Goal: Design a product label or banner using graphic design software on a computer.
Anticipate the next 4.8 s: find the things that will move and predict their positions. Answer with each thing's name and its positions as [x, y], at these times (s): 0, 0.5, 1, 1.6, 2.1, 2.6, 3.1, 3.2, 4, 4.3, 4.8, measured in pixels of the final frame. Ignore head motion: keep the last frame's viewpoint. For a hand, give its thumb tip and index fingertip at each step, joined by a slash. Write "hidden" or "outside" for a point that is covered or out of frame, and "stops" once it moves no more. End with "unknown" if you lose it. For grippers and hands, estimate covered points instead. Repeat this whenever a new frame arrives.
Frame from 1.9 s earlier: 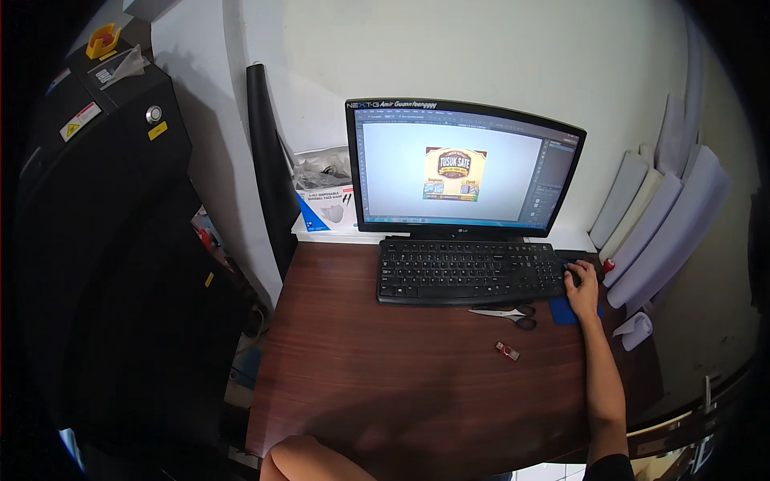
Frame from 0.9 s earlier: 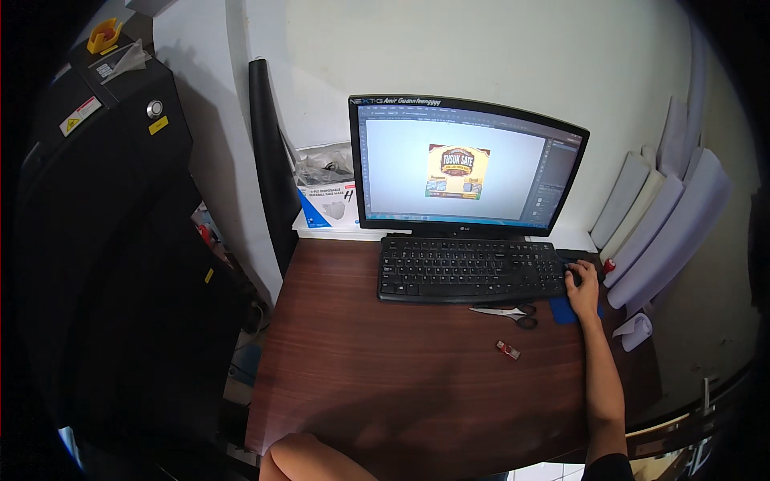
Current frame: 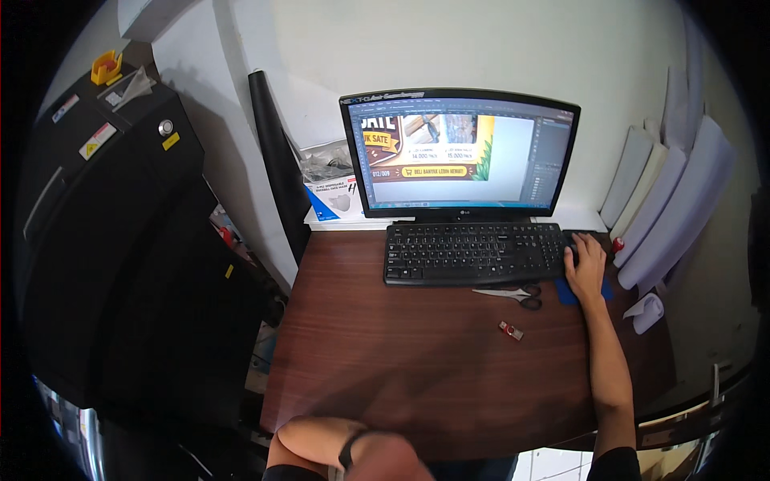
black computer mouse: [579, 253] [561, 252] [564, 252] [571, 255] [579, 256] stops
left hand: outside [405, 289]/[394, 254] [407, 291]/[396, 254] [410, 294]/[405, 259] outside/[578, 454] outside outside outside outside outside outside
right hand: [569, 251]/[575, 237] [544, 254]/[554, 228] [545, 254]/[557, 226] [557, 248]/[568, 225] [570, 252]/[574, 243] stops

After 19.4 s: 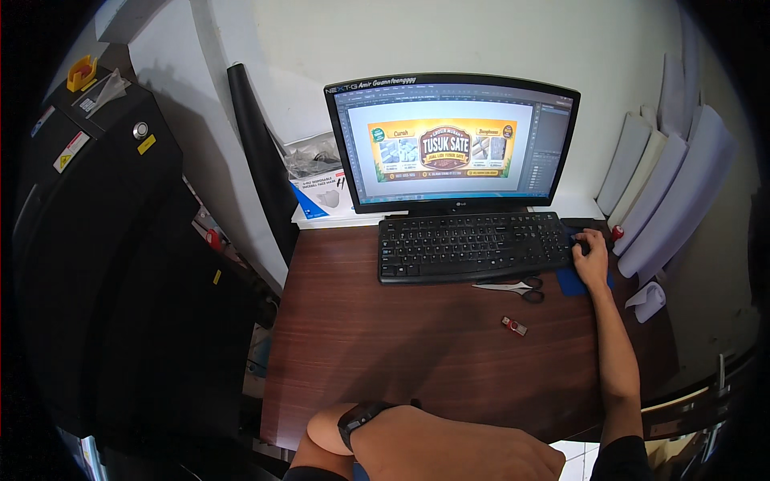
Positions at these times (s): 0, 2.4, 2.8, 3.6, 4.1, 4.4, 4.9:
black computer mouse: [584, 244] [616, 254] [581, 247] [572, 251] stops
right hand: [577, 246]/[579, 238] [703, 278]/[708, 221] [573, 242]/[578, 220] [559, 252]/[568, 225] [553, 249]/[565, 221] stops

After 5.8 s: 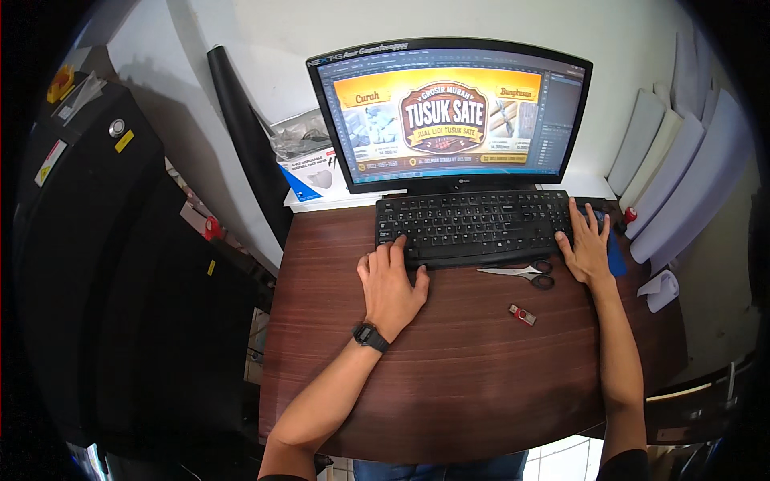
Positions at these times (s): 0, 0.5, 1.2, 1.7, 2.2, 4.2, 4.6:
black computer mouse: [582, 234] [585, 232] [597, 230] stops
left hand: [419, 268]/[401, 237] [422, 269]/[404, 238] [428, 274]/[412, 240] [448, 288]/[436, 250] stops
right hand: [557, 234]/[573, 199] [570, 231]/[583, 199] [589, 223]/[597, 203] [592, 227]/[592, 219] stops

